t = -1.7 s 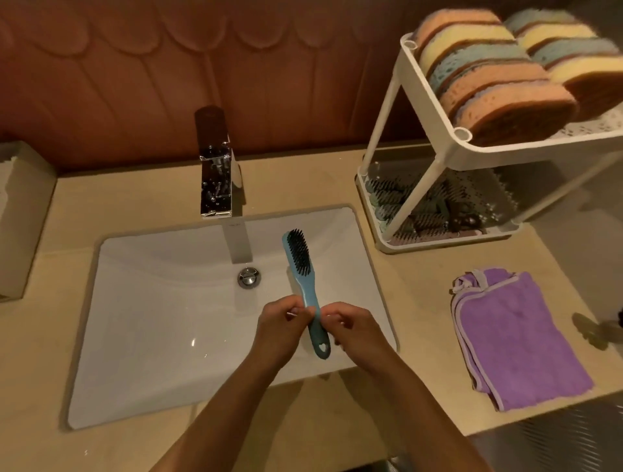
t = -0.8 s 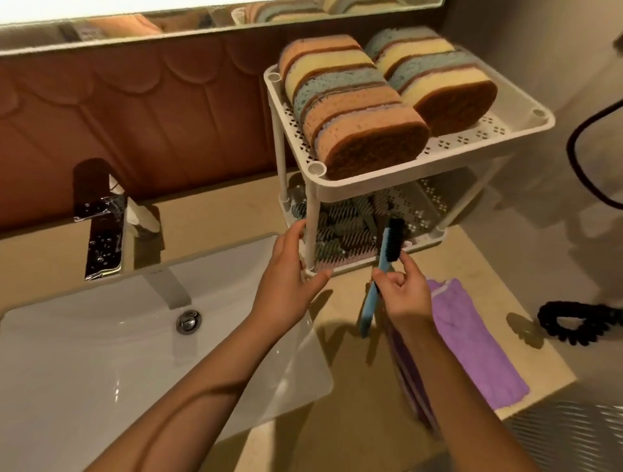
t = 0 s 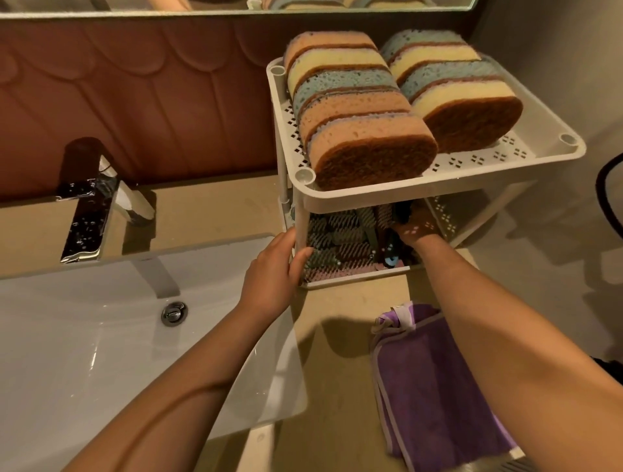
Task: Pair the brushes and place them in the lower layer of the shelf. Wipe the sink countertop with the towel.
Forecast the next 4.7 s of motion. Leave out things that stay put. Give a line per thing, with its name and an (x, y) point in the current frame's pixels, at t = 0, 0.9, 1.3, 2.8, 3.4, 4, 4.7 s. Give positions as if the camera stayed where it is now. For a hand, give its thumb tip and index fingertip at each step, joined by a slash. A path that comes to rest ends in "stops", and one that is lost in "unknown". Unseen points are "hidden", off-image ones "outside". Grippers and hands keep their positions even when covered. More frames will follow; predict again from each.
purple towel: (438, 389) (437, 390) (434, 388) (389, 344) (329, 357) (330, 385) (369, 426)
left hand: (310, 243)/(309, 227) (313, 273)/(290, 258) (407, 380)/(389, 346) (363, 342)/(367, 299) (301, 358)/(302, 311) (301, 402)/(300, 333) (352, 431)/(345, 395)
right hand: (388, 220)/(406, 204) (404, 315)/(398, 298) (430, 348)/(442, 312) (373, 307)/(386, 278) (309, 316)/(330, 294) (304, 348)/(320, 324) (371, 406)/(378, 375)

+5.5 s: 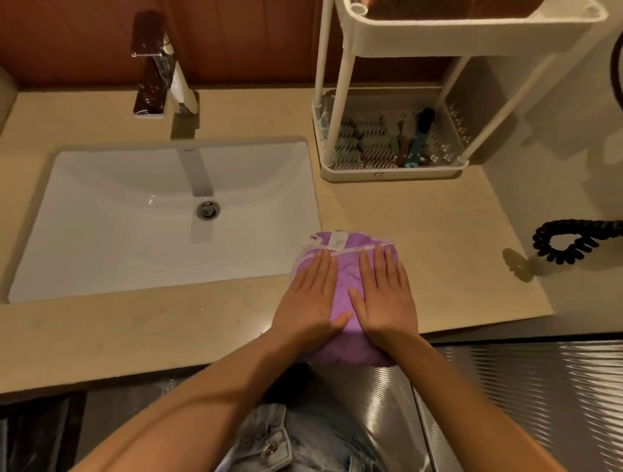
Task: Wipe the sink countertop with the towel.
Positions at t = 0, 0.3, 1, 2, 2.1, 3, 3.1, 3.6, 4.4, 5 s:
purple towel: (346, 297) (306, 316) (266, 321) (85, 346) (66, 347) (51, 334) (43, 339) outside outside outside
left hand: (352, 306)/(334, 254) (300, 322)/(291, 276) (308, 331)/(291, 272) (122, 340)/(105, 286) (105, 339)/(93, 283) (61, 317)/(33, 317) (61, 320)/(33, 324) outside outside outside
right hand: (354, 277)/(370, 258) (308, 296)/(330, 280) (306, 319)/(303, 261) (122, 336)/(105, 274) (101, 340)/(95, 282) (97, 303)/(85, 265) (74, 314)/(73, 272) (17, 335)/outside outside outside

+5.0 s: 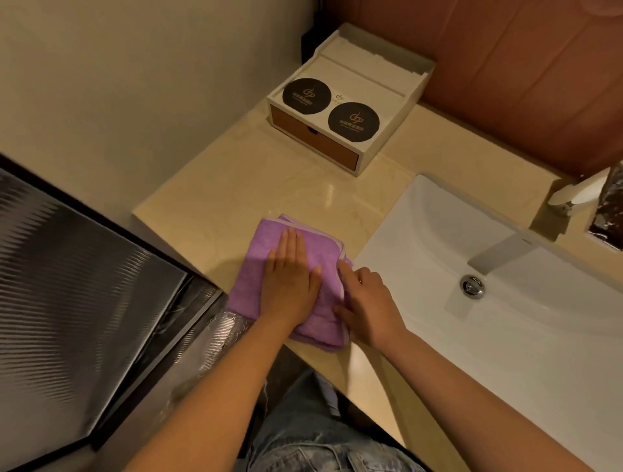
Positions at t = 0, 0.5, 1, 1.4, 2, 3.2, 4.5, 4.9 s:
purple towel: (290, 281) (268, 296) (241, 250) (273, 228) (336, 241) (225, 190) (361, 241) (376, 224)
left hand: (317, 262)/(296, 233) (277, 273)/(237, 260) (258, 221)/(229, 199) (302, 203)/(285, 177) (366, 223)/(350, 212) (244, 170)/(223, 145) (398, 231)/(383, 192) (405, 212)/(382, 190)
right hand: (335, 302)/(337, 259) (310, 294)/(302, 273) (280, 254)/(281, 220) (307, 242)/(310, 208) (362, 273)/(365, 248) (257, 196)/(258, 180) (395, 271)/(390, 255) (417, 251)/(415, 229)

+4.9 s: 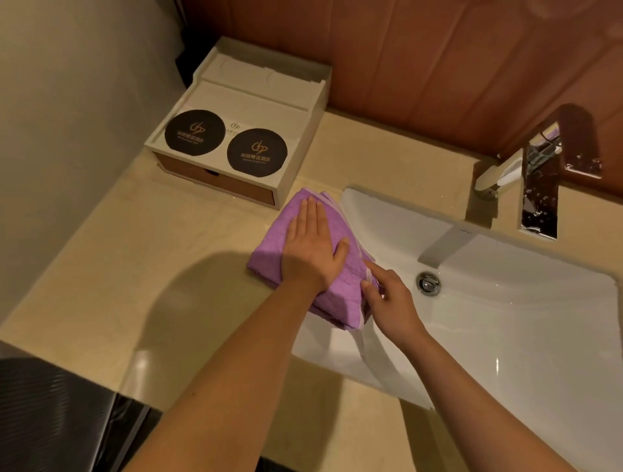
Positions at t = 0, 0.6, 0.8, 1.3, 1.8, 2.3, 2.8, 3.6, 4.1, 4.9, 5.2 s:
purple towel: (314, 259) (339, 192) (343, 176) (358, 158) (416, 188) (462, 243) (537, 250) (558, 216) (550, 211) (575, 232) (569, 246)
left hand: (341, 239)/(312, 216) (353, 169)/(321, 163) (360, 153)/(328, 134) (385, 140)/(364, 116) (445, 179)/(438, 147) (490, 237)/(472, 203) (556, 227)/(517, 195) (562, 180)/(522, 164) (567, 201)/(547, 176) (584, 228)/(595, 205) (588, 244)/(600, 220)
right hand: (364, 279)/(357, 254) (374, 182)/(380, 159) (384, 172)/(386, 145) (396, 169)/(397, 151) (438, 217)/(446, 201) (501, 274)/(506, 260) (583, 259)/(583, 243) (615, 214)/(593, 196) (606, 203)/(615, 181) (561, 251)/(616, 224) (573, 306)/(595, 270)

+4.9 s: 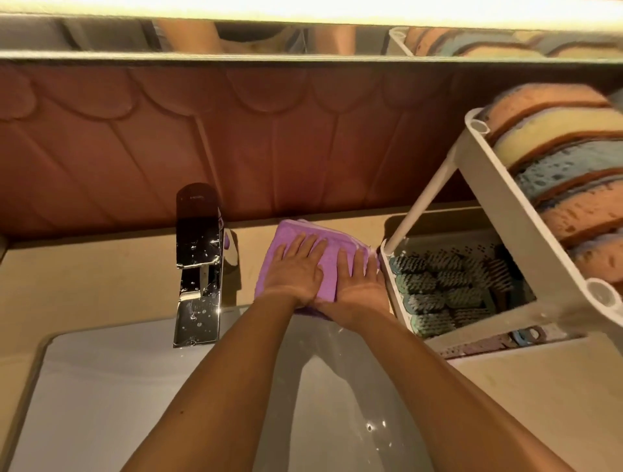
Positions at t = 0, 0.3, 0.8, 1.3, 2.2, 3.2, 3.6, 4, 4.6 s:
purple towel: (316, 268) (321, 281) (324, 293) (337, 371) outside outside outside (552, 444) (468, 433)
left hand: (320, 261)/(323, 234) (326, 277)/(329, 248) (297, 300)/(252, 298) (323, 353)/(313, 358) outside/(539, 465) outside outside/(464, 446) (502, 340)/(483, 308) (499, 301)/(483, 283)
right hand: (308, 295)/(344, 245) (352, 336)/(357, 289) (364, 317)/(358, 278) (382, 393)/(387, 382) outside/(569, 445) outside outside/(554, 463) (511, 405)/(545, 376) (421, 402)/(448, 351)

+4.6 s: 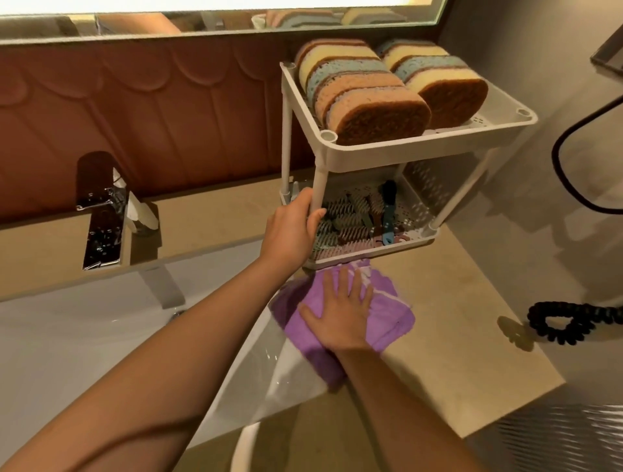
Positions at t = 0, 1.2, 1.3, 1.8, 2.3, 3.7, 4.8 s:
purple towel: (341, 317) (420, 359) (427, 353) (433, 347) (434, 319) (342, 338) (449, 367)
left hand: (321, 202)/(317, 195) (319, 216)/(316, 207) (317, 217)/(315, 208) (322, 250)/(308, 222) (314, 211)/(307, 207) (314, 215)/(306, 209) (320, 256)/(294, 232)
right hand: (300, 298)/(329, 266) (395, 343)/(406, 306) (400, 336)/(412, 300) (406, 333)/(420, 298) (403, 294)/(442, 270) (307, 358)/(300, 312) (414, 340)/(450, 314)

